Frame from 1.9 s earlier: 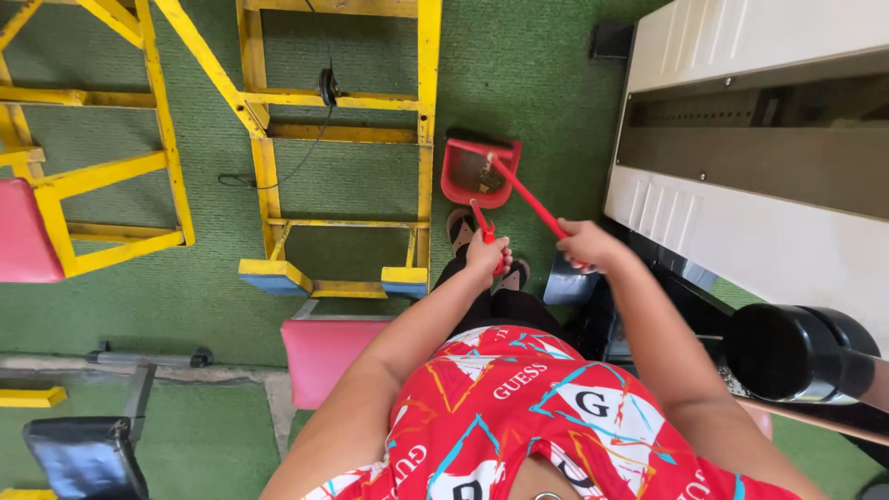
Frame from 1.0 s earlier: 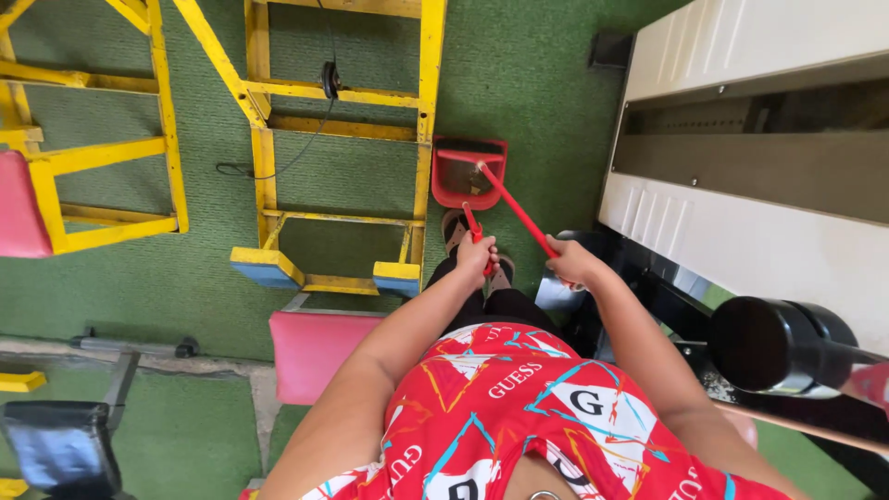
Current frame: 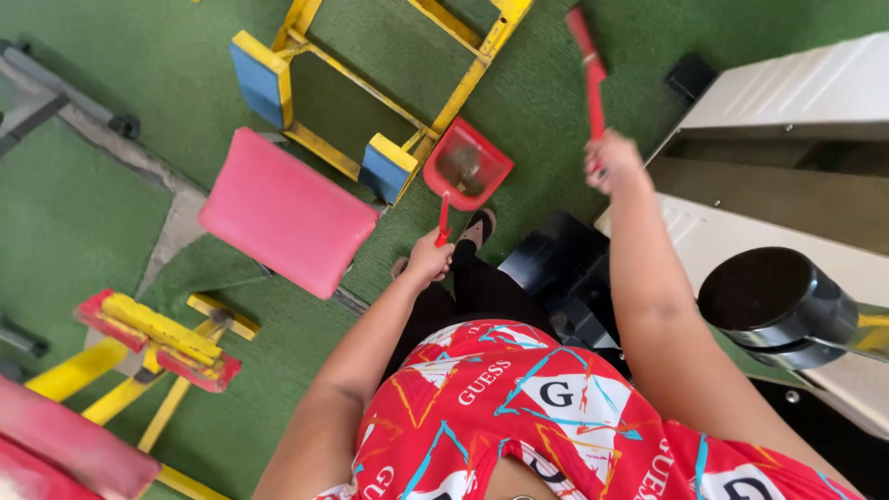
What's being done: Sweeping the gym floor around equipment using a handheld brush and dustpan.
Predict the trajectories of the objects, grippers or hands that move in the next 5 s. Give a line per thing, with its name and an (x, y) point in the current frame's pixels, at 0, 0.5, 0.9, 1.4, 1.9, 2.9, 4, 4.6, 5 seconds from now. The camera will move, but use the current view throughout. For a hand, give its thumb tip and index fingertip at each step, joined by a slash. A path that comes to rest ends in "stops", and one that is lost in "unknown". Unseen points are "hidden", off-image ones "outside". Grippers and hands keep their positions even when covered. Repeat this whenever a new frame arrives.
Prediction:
red long-handled dustpan: (467, 165) (445, 199) (427, 222) (404, 253) (378, 288) (339, 350) (295, 458) (319, 493) outside
red long-handled brush: (594, 94) (511, 227) (570, 168) (459, 272) (520, 210) (366, 352) (270, 451) (188, 384) (274, 438)
left hand: (453, 244)/(447, 218) (446, 251)/(447, 243) (421, 289)/(418, 270) (405, 307)/(404, 293) (380, 353)/(379, 342) (343, 406)/(341, 388) outside outside outside
right hand: (594, 141)/(593, 143) (564, 287)/(559, 261) (566, 218)/(576, 212) (514, 318)/(508, 301) (521, 246)/(527, 248) (412, 366)/(417, 339) (278, 435)/(282, 409) (173, 373)/(172, 371) (298, 428)/(295, 426)

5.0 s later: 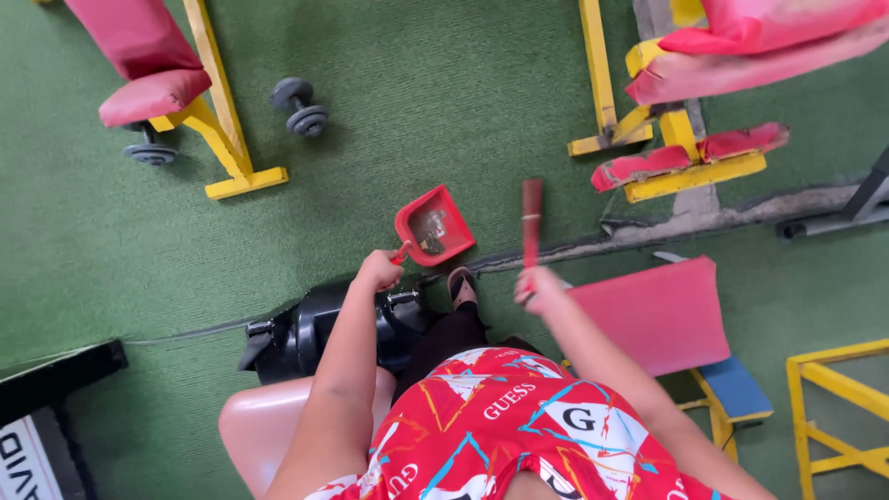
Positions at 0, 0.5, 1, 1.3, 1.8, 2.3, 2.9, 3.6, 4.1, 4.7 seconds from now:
red long-handled dustpan: (433, 226) (429, 208) (451, 162) (459, 154) (455, 136) (415, 130) (395, 130) (360, 120) (352, 59) (367, 10)
red long-handled brush: (531, 236) (493, 190) (569, 101) (511, 164) (562, 75) (531, 105) (471, 89) (401, 130) (471, 12) (443, 9)
left hand: (399, 274)/(405, 251) (386, 267)/(386, 244) (421, 220)/(414, 199) (433, 200)/(426, 182) (413, 197)/(406, 180) (380, 177)/(377, 159) (345, 167)/(349, 153) (323, 157)/(328, 143) (306, 116)/(304, 100) (335, 53)/(334, 44)
right hand: (523, 272)/(528, 274) (566, 218)/(558, 214) (562, 134)/(569, 133) (534, 190)/(535, 183) (589, 117)/(595, 114) (521, 141)/(526, 140) (513, 129)/(516, 132) (426, 163)/(429, 153) (495, 54)/(493, 51) (452, 50)/(456, 52)

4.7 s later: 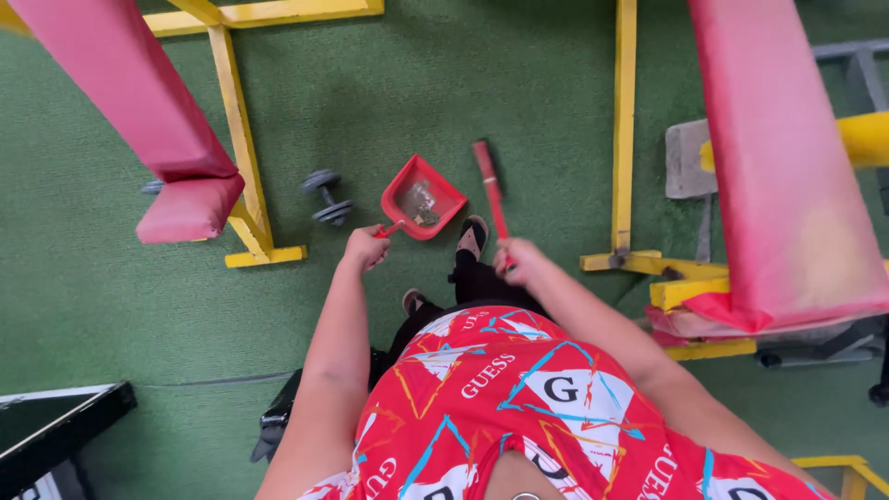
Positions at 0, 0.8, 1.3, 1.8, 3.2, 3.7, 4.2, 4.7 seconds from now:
red long-handled dustpan: (421, 199) (372, 113) (331, 94) (302, 72) outside outside outside outside
red long-handled brush: (495, 201) (590, 119) (389, 127) (506, 96) (568, 36) outside outside outside
left hand: (387, 244)/(385, 223) (329, 166)/(329, 151) (300, 116)/(304, 116) (245, 99)/(251, 90) (322, 20)/(324, 7) outside outside (349, 22)/(347, 15)
right hand: (497, 241)/(501, 245) (593, 136)/(595, 142) (397, 171)/(406, 168) (503, 134)/(509, 136) (560, 51)/(564, 53) (527, 35)/(524, 35) outside (479, 4)/(483, 2)

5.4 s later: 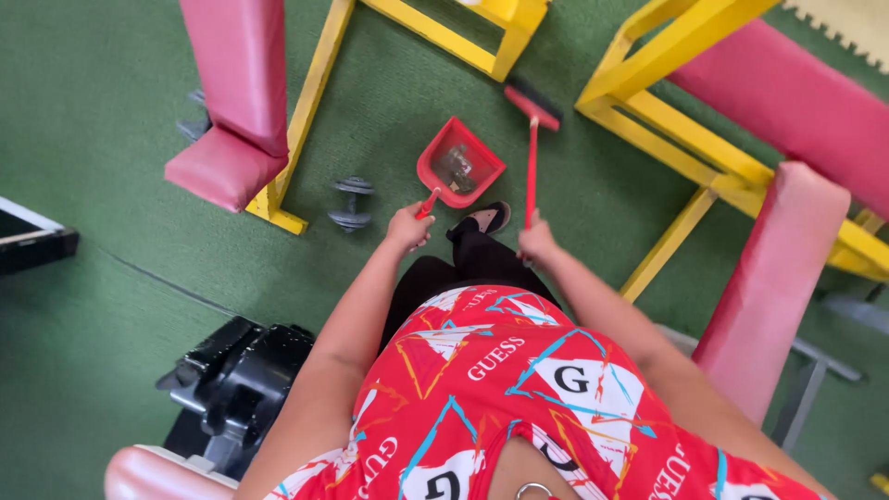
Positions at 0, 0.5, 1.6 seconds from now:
red long-handled dustpan: (460, 164) (413, 216) (384, 275)
red long-handled brush: (532, 160) (483, 203) (405, 189)
left hand: (433, 220)/(426, 201) (408, 264)/(405, 246) (401, 314)/(397, 303)
right hand: (523, 234)/(532, 211) (524, 252)/(526, 225) (457, 210)/(447, 180)

